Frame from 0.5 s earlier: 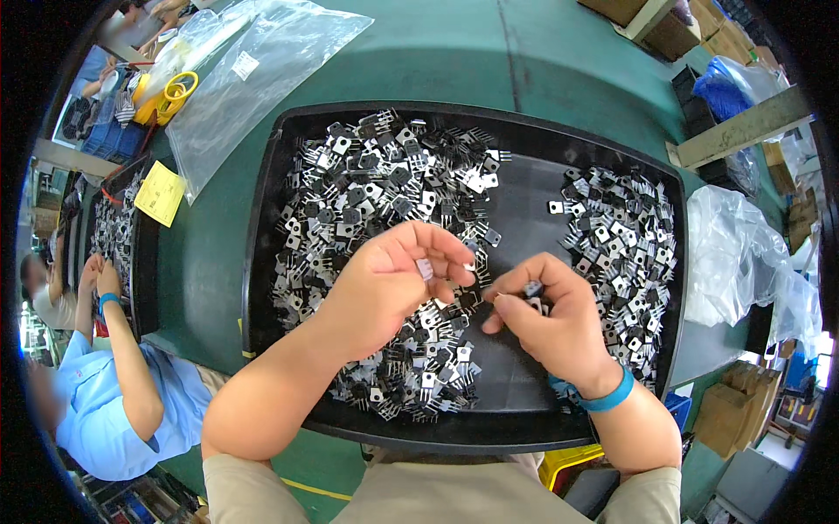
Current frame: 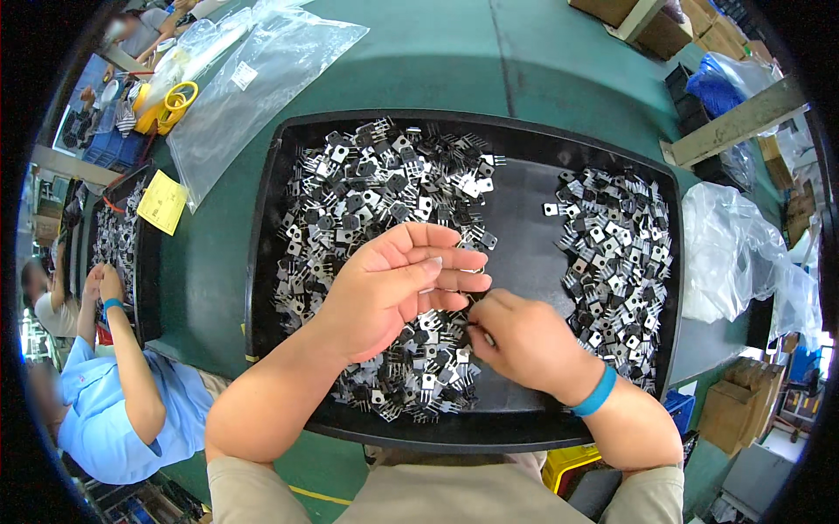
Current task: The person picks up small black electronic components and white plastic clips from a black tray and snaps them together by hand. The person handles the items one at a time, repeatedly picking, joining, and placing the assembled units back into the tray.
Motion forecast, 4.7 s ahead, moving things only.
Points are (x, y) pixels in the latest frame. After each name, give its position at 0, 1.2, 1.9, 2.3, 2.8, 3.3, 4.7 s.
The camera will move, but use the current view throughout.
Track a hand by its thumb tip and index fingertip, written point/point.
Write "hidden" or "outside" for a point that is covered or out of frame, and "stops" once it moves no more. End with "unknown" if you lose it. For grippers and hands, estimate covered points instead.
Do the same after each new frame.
handful of black electronic components: hidden hidden hidden hidden (518, 316) (538, 291) (502, 337)
left hand: (440, 260)/(456, 237) (458, 323)/(481, 261) (456, 326)/(481, 266) (457, 327)/(480, 275) (464, 322)/(470, 322) (442, 300)/(455, 271) (455, 278)/(472, 252)
right hand: (478, 329)/(483, 319) (493, 325)/(484, 305) (491, 329)/(482, 309) (487, 341)/(471, 322) (496, 314)/(488, 302) (495, 310)/(491, 302) (485, 338)/(465, 290)

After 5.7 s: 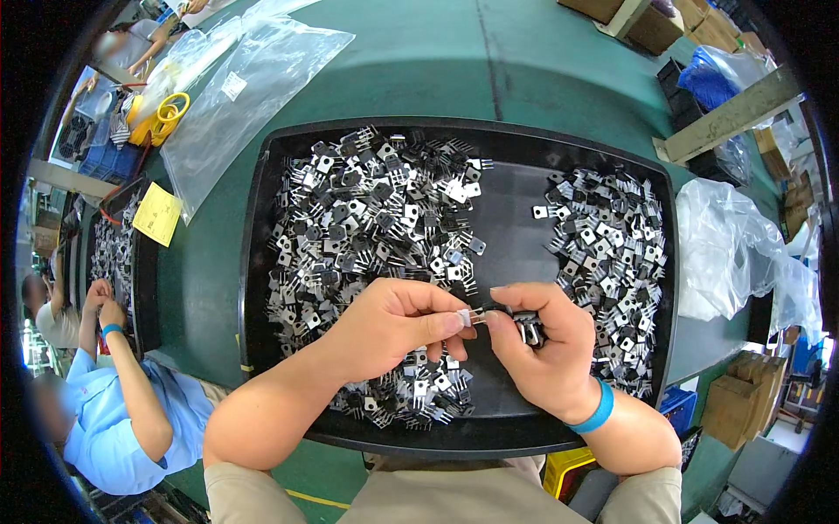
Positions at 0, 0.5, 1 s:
right hand: (491, 318)/(499, 296) (487, 320)/(492, 304) (480, 325)/(483, 308)

